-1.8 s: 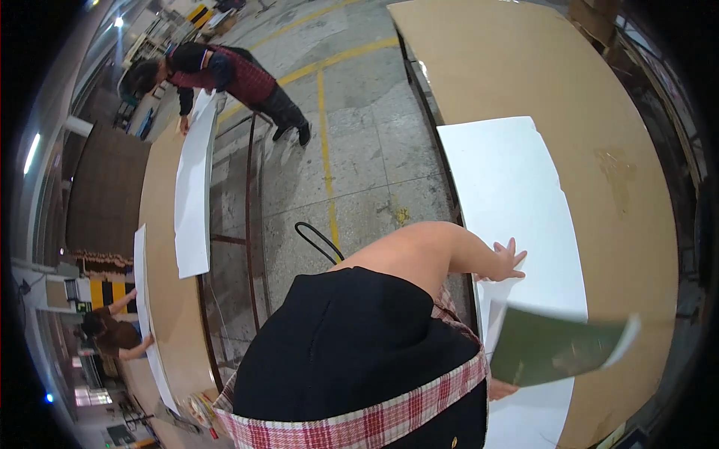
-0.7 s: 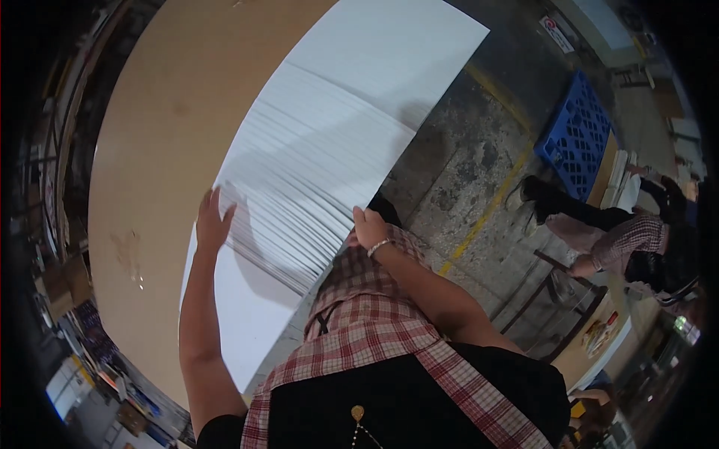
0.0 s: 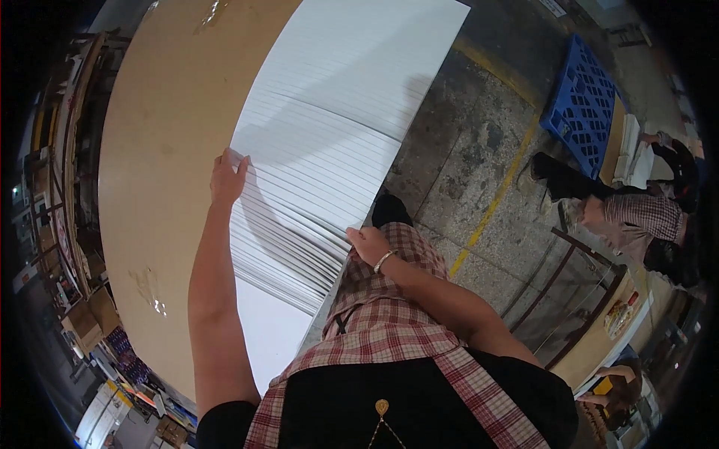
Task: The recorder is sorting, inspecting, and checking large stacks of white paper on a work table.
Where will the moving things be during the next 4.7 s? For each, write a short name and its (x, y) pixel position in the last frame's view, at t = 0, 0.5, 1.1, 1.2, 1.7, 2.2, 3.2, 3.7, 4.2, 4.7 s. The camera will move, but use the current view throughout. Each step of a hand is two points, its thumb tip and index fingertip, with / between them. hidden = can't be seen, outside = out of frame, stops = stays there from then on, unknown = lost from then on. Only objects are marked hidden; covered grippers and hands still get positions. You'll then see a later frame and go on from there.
left hand: (245, 160)/(226, 149) (296, 301)/(251, 277) (310, 305)/(261, 283) (311, 306)/(261, 283) (310, 308)/(262, 285) (310, 310)/(261, 286) (308, 309)/(261, 285) (248, 158)/(232, 160) (251, 220)/(214, 198) (313, 296)/(268, 268)
right hand: (346, 230)/(354, 247) (376, 135)/(377, 120) (374, 129)/(384, 121) (378, 130)/(389, 128) (382, 138)/(394, 135) (374, 132)/(384, 113) (375, 125)/(389, 124) (406, 152)/(396, 154) (400, 151)/(404, 132) (393, 132)/(397, 117)

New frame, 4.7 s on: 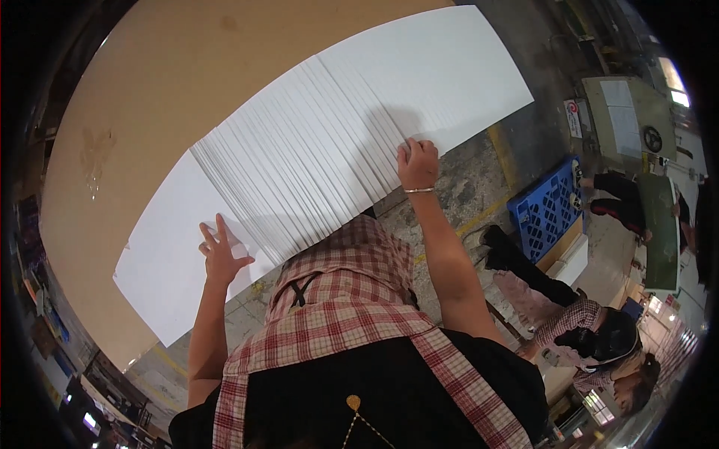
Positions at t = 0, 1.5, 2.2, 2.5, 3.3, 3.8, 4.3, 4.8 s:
right hand: (399, 149)/(411, 140) (394, 145)/(407, 154) (395, 144)/(410, 133) (396, 147)/(406, 140) (399, 145)/(399, 151) (392, 154)/(410, 162) (387, 149)/(398, 145) (407, 131)/(416, 128)

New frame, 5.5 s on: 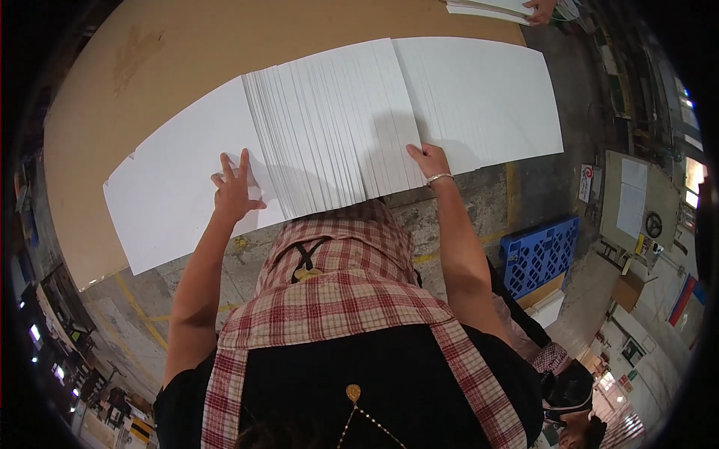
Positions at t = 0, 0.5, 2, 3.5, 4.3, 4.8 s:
left hand: (258, 208)/(244, 150) (254, 210)/(241, 153) (252, 207)/(238, 149) (258, 208)/(244, 149) (329, 67)/(321, 44) (322, 71)/(317, 47)
right hand: (406, 145)/(419, 162) (401, 150)/(415, 157) (375, 153)/(389, 163) (384, 149)/(389, 159) (382, 153)/(394, 162) (375, 154)/(387, 161)

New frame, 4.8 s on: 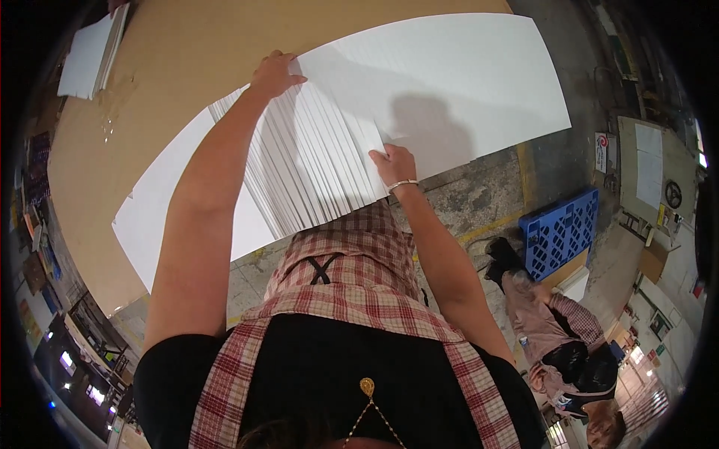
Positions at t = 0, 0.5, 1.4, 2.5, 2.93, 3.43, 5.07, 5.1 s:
fanned stack of white paper sheets: (339, 129) (346, 131) (311, 137) (325, 134) (316, 142) stops
left hand: (302, 78)/(293, 55) (335, 64)/(317, 39) (246, 229)/(220, 185) (251, 233)/(225, 188) stops
right hand: (371, 154)/(385, 159) (406, 168)/(394, 158) (387, 138)/(394, 139) (379, 148)/(392, 143) (383, 145)/(392, 151) (372, 146)/(385, 143) stops

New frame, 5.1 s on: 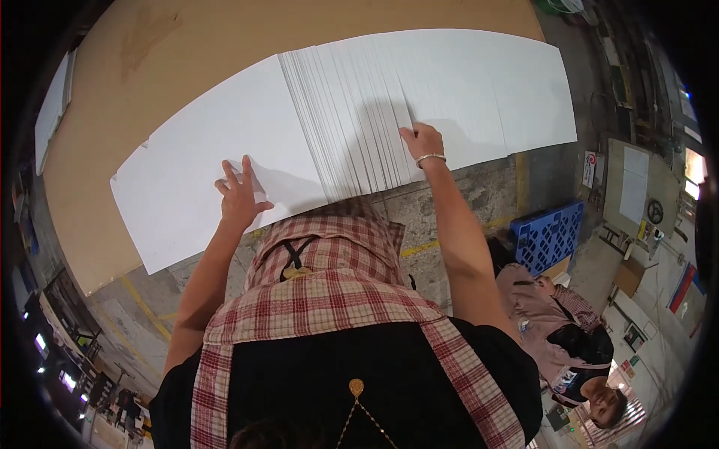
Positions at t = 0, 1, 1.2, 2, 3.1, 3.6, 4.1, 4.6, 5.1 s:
fanned stack of white paper sheets: (351, 119) (347, 121) (347, 122) (367, 113) (365, 101) (364, 109) (351, 105) (341, 109) (392, 106)
left hand: (265, 207)/(245, 156) (263, 208)/(246, 153) (255, 211)/(259, 159) (291, 191)/(298, 136) (274, 195)/(279, 144) (267, 197)/(271, 145) (302, 187)/(300, 133) (291, 186)/(290, 135) (273, 198)/(280, 145)
right hand: (401, 132)/(413, 140) (392, 185)/(381, 163) (376, 183)/(370, 161) (367, 175)/(393, 146) (365, 171)/(366, 156) (380, 167)/(382, 145) (407, 154)/(415, 141) (417, 150)/(416, 157) (416, 158)/(403, 161)

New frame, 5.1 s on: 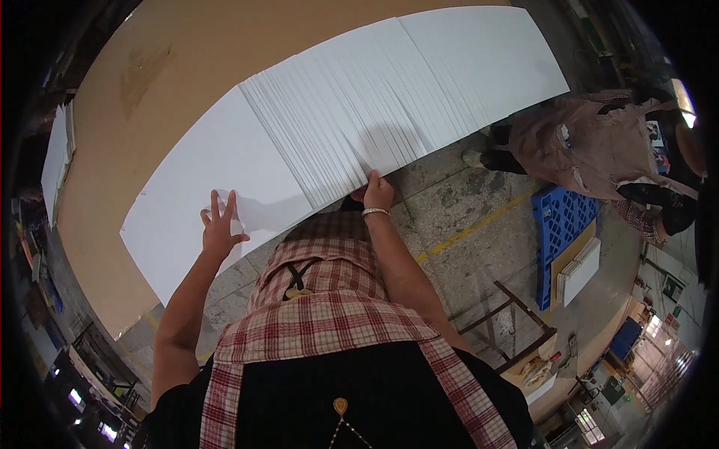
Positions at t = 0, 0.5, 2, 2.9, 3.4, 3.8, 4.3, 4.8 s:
fanned stack of white paper sheets: (331, 126) (334, 123) (389, 89) (354, 111) (349, 108) (348, 106) (340, 108) (340, 112)
right hand: (373, 170)/(362, 178) (376, 173)/(368, 182) (427, 115)/(431, 120) (403, 128)/(410, 112) (399, 121)/(408, 119) (395, 116)/(403, 110) (387, 121)/(397, 111) (388, 120)/(400, 130)

